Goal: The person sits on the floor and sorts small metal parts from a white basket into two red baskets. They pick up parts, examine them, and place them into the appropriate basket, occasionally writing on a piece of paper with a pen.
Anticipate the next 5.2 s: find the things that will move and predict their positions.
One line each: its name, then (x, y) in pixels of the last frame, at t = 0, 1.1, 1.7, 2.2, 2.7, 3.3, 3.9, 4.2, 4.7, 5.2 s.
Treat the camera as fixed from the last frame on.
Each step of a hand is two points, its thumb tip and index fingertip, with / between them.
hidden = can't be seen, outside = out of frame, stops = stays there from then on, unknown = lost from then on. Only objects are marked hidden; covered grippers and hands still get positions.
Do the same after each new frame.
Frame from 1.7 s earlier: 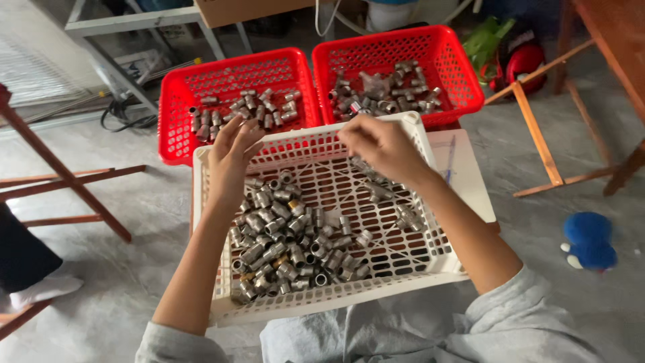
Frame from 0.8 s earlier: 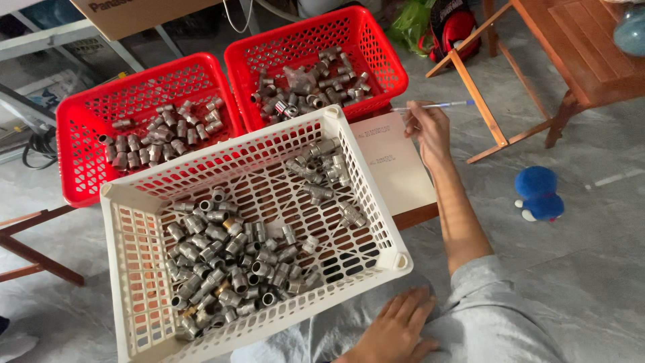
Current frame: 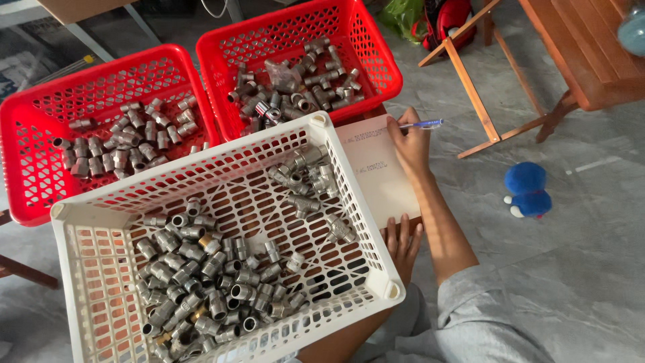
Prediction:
blue and clear ballpoint pen: (417, 125) (369, 148) (369, 148) (369, 148) (369, 148) hidden hidden hidden hidden hidden
left hand: (407, 238)/(421, 225) (290, 308)/(286, 281) (281, 257)/(276, 249) (189, 206)/(176, 163) (191, 207)/(197, 177) (189, 216)/(180, 197) (203, 220)/(185, 197) (209, 223)/(185, 198) (203, 222)/(189, 193) (162, 200)/(207, 205)
right hand: (389, 115)/(401, 130) (392, 147)/(382, 130) (285, 193)/(280, 175) (208, 204)/(189, 189) (215, 220)/(193, 187) (214, 216)/(208, 188) (206, 188)/(211, 215) (205, 185)/(215, 222) (208, 180)/(215, 203) (197, 223)/(188, 188)

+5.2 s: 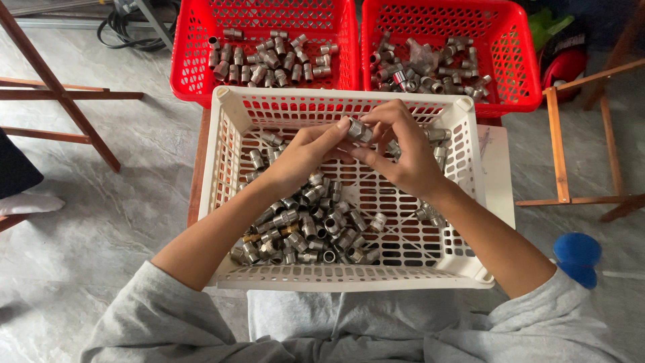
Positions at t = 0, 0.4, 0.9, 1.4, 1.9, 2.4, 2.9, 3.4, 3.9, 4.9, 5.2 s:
silver threaded pipe fitting: (360, 131) (363, 136) (369, 130) (368, 133) (359, 144) (351, 154) (356, 150) (366, 142) (364, 140) (361, 146) (360, 147)
left hand: (350, 117)/(369, 140) (351, 125)/(375, 143) (348, 129)/(350, 118) (360, 145)/(363, 125) (367, 154)/(373, 134) (368, 167)/(368, 152) (368, 161)/(366, 142) (357, 143)/(356, 130) (355, 143)/(356, 130) (369, 156)/(377, 149) (361, 140)/(373, 133)
right hand: (354, 151)/(362, 119) (353, 149)/(360, 124) (365, 137)/(375, 120) (362, 139)/(370, 124) (357, 146)/(359, 132) (349, 159)/(354, 147) (353, 152)/(360, 143) (357, 144)/(360, 133) (361, 145)/(359, 128) (357, 149)/(358, 132) (351, 155)/(353, 132)

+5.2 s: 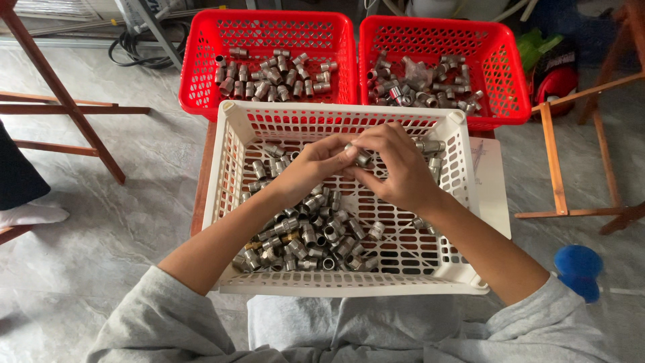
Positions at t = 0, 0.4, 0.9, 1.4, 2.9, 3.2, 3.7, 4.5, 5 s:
blue and clear ballpoint pen: hidden hidden hidden hidden (489, 162) (489, 162) (488, 166) (520, 164) (515, 168)
silver threaded pipe fitting: (359, 155) (364, 150) (365, 165) (357, 169) hidden hidden hidden hidden hidden
left hand: (359, 149)/(371, 143) (353, 141)/(368, 159) (368, 161)/(376, 179) (366, 156)/(370, 183) (274, 80)/(270, 74) (375, 260)/(374, 248) (477, 359)/(479, 353) (467, 264)/(490, 249) (463, 262)/(492, 247)
right hand: (350, 164)/(352, 141) (362, 155)/(367, 134) (367, 144)/(362, 143) (362, 143)/(356, 153) (374, 236)/(379, 222) (385, 205)/(385, 199) (490, 159)/(484, 145) (494, 148)/(498, 152) (494, 151)/(497, 156)

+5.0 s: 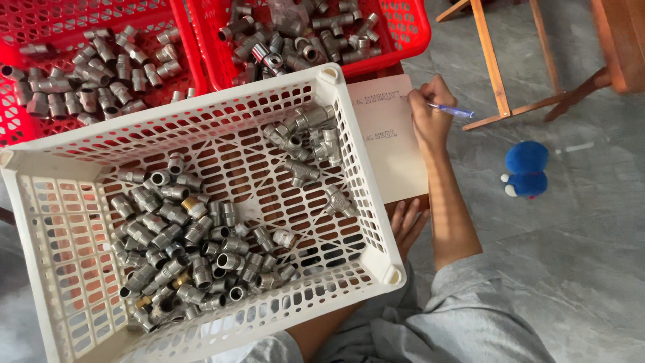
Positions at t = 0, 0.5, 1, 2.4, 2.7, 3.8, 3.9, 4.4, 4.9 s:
blue and clear ballpoint pen: (441, 107) (397, 125) hidden (338, 159) stops
silver hex pipe fitting: hidden hidden hidden (159, 184) (146, 181) (153, 189) (152, 190) (154, 184) (141, 201)
left hand: (404, 234)/(429, 212) (418, 228)/(432, 209) (390, 269)/(392, 256) (154, 201)/(128, 177) (158, 199)/(131, 172) (120, 176)/(177, 212) (116, 179)/(177, 213) (178, 200)/(134, 165) (161, 200)/(139, 187)
right hand: (416, 90)/(421, 95) (400, 100)/(395, 99) (343, 162)/(342, 155) (172, 155)/(180, 163) (188, 164)/(166, 142) (157, 205)/(153, 181) (157, 204)/(156, 180) (155, 175)/(172, 190) (156, 138)/(135, 172)

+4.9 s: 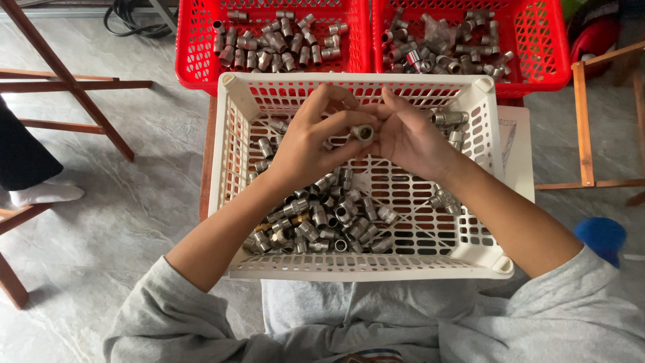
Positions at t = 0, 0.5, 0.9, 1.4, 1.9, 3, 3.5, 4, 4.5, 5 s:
silver hex pipe fitting: (363, 131) (360, 128) (359, 123) (361, 130) (364, 120) (355, 129) (357, 126) (358, 122) (350, 120) (356, 118)
left hand: (372, 136)/(373, 119) (365, 132)/(366, 115) (362, 126)/(361, 112) (354, 125)/(361, 117) (358, 123)/(354, 109) (355, 131)/(359, 112) (369, 147)/(366, 128) (364, 132)/(357, 115) (353, 113)/(350, 114) (346, 111)/(346, 121)
right hand: (385, 91)/(343, 115) (390, 89)/(356, 108) (379, 111)/(365, 109) (368, 116)/(348, 114) (380, 106)/(362, 106) (365, 127)/(358, 111) (357, 138)/(352, 110) (362, 126)/(351, 112) (353, 145)/(350, 102) (360, 129)/(356, 122)

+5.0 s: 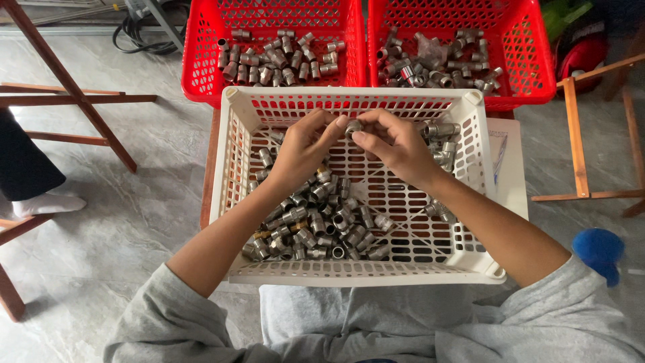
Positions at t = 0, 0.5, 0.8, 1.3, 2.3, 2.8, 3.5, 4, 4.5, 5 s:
blue and clear ballpoint pen: (500, 158) (500, 158) (500, 158) (500, 158) (500, 158) (500, 158) (558, 149) (568, 151) (493, 178) (486, 183)
silver hex pipe fitting: (353, 127) (358, 131) (354, 129) (247, 34) hidden hidden hidden hidden hidden hidden
left hand: (343, 120)/(343, 131) (364, 148)/(361, 110) (361, 143)/(356, 115) (264, 37)/(251, 35) (319, 46)/(323, 31) (529, 350)/(528, 329) (495, 253)/(518, 233) (494, 253)/(517, 235) (495, 266)/(512, 247) (437, 322)/(459, 304)
right hand: (356, 138)/(352, 132) (368, 114)/(351, 145) (365, 114)/(351, 155) (347, 142)/(346, 165) (453, 90)/(442, 96) (518, 157)/(513, 142) (524, 134)/(523, 143) (535, 135)/(536, 142) (507, 161)/(489, 152) (360, 217)/(360, 199)

